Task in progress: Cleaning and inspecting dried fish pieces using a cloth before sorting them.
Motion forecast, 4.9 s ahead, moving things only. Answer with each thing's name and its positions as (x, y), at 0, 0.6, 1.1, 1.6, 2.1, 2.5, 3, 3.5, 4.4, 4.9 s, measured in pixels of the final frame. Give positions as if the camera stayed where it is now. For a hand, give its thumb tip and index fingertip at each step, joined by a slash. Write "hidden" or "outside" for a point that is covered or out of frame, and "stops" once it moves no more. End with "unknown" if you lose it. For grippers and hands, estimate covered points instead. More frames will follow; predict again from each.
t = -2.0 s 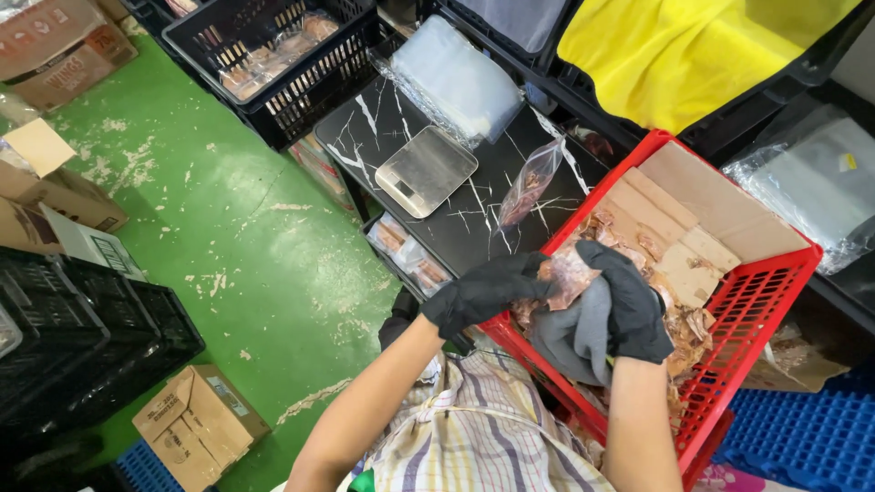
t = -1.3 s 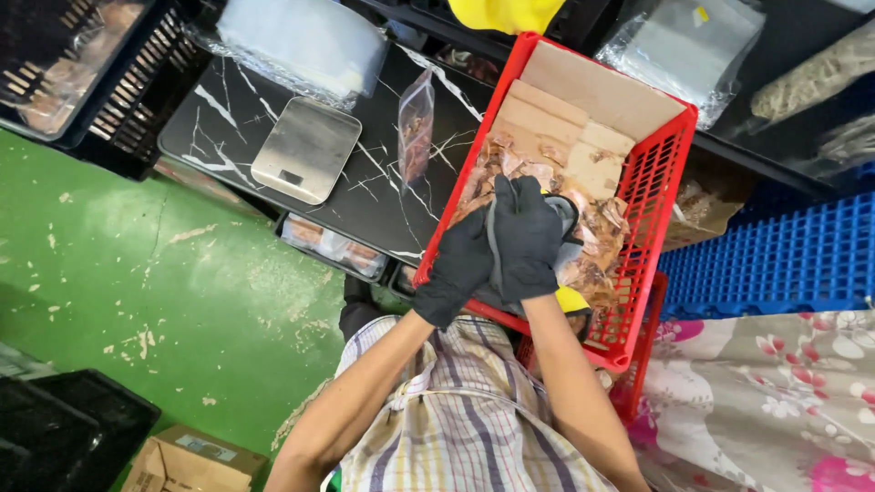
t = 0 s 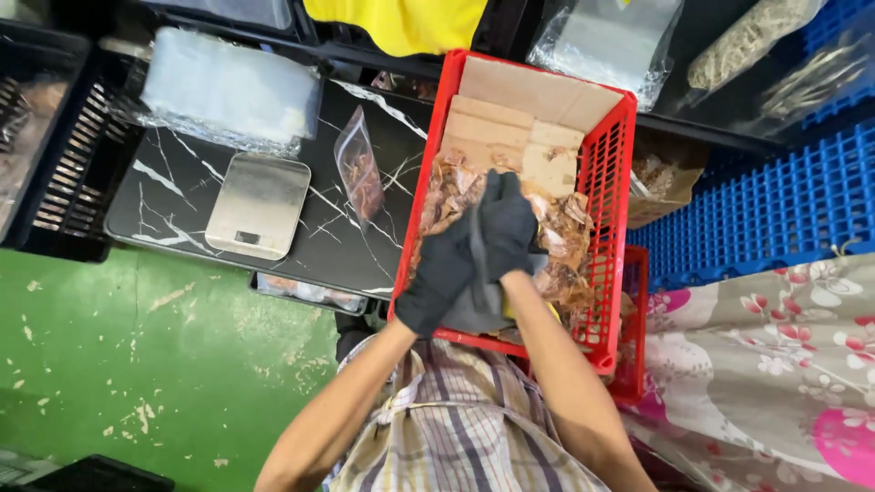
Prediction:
pinkish dried fish piece: hidden hidden (489, 193) (500, 179) (484, 184) (508, 173) (510, 204) (514, 224) (496, 202) (485, 194)
grey and yellow cloth: (484, 284) (480, 278) (536, 240) (496, 272) (491, 291) (484, 295) (511, 281) (525, 291) (485, 275) (479, 288)
left hand: (473, 225)/(479, 207) (480, 218)/(489, 201) (483, 205)/(477, 176) (495, 193)/(503, 168) (519, 186)/(513, 169) (519, 189)/(521, 168) (489, 211)/(494, 206) (497, 219)/(500, 197) (466, 202)/(476, 197) (465, 213)/(464, 191)
right hand: (489, 175)/(504, 178) (502, 172)/(515, 177) (625, 142)/(606, 150) (513, 197)/(520, 205) (493, 183)/(499, 176) (488, 188)/(494, 187) (543, 186)/(551, 181) (573, 217)/(572, 212) (495, 242)/(513, 194) (471, 233)/(486, 211)

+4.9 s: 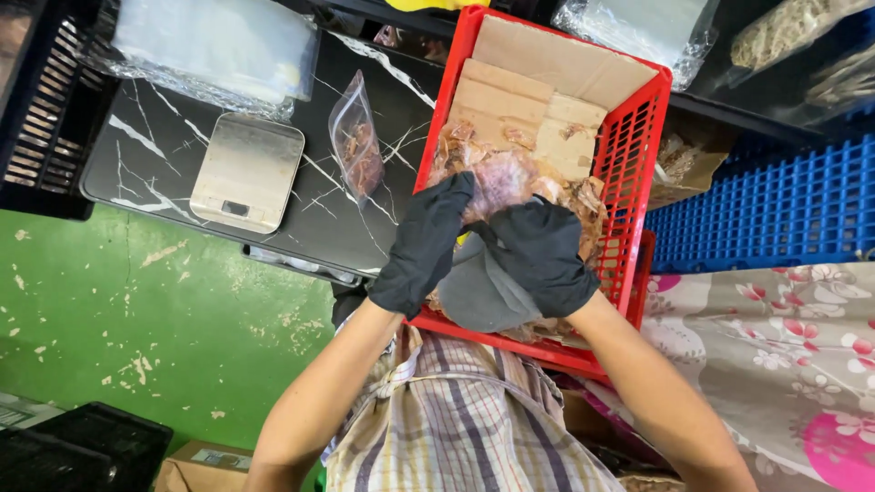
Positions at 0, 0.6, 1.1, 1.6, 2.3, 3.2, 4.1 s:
pinkish dried fish piece: (498, 183) (509, 190) (528, 219) (524, 223) (482, 231) hidden (502, 219)
grey and yellow cloth: (484, 287) (498, 281) (508, 293) (506, 294) (504, 283) (487, 296) (524, 281)
left hand: (473, 202)/(474, 176) (480, 196)/(480, 177) (493, 227)/(501, 202) (500, 226)/(499, 188) (492, 201)/(480, 192) (502, 182)/(496, 176) (504, 180)/(497, 181)
right hand: (479, 226)/(497, 203) (532, 195)/(529, 197) (578, 207)/(565, 225) (565, 215)/(553, 206) (521, 204)/(520, 203) (513, 195)/(518, 186) (572, 216)/(570, 210)

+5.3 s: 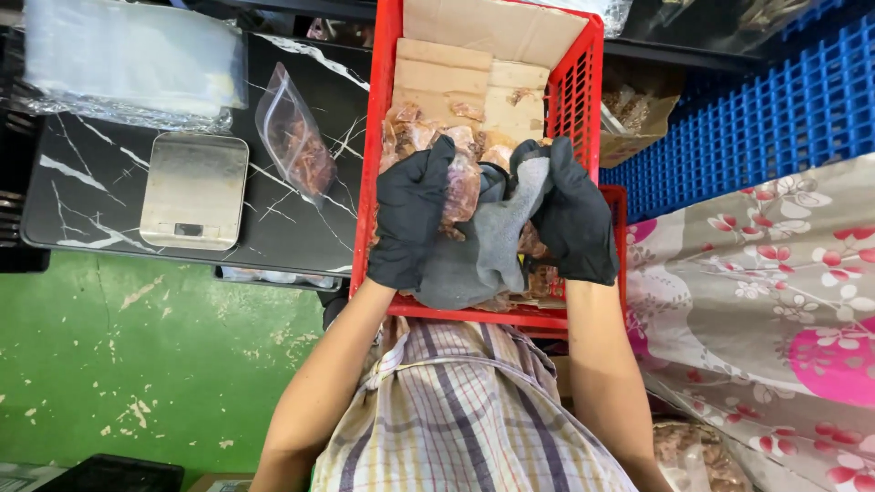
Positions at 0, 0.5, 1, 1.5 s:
pinkish dried fish piece: (461, 189) (461, 185) (457, 184) (423, 154)
grey and yellow cloth: (485, 246) (476, 246) (472, 257) (508, 241)
left hand: (443, 152)/(435, 178) (412, 166)/(431, 142) (431, 166)/(426, 145) (428, 161)/(417, 129)
right hand: (561, 144)/(529, 152) (530, 181)/(518, 167) (517, 187)/(516, 173) (609, 161)/(601, 154)

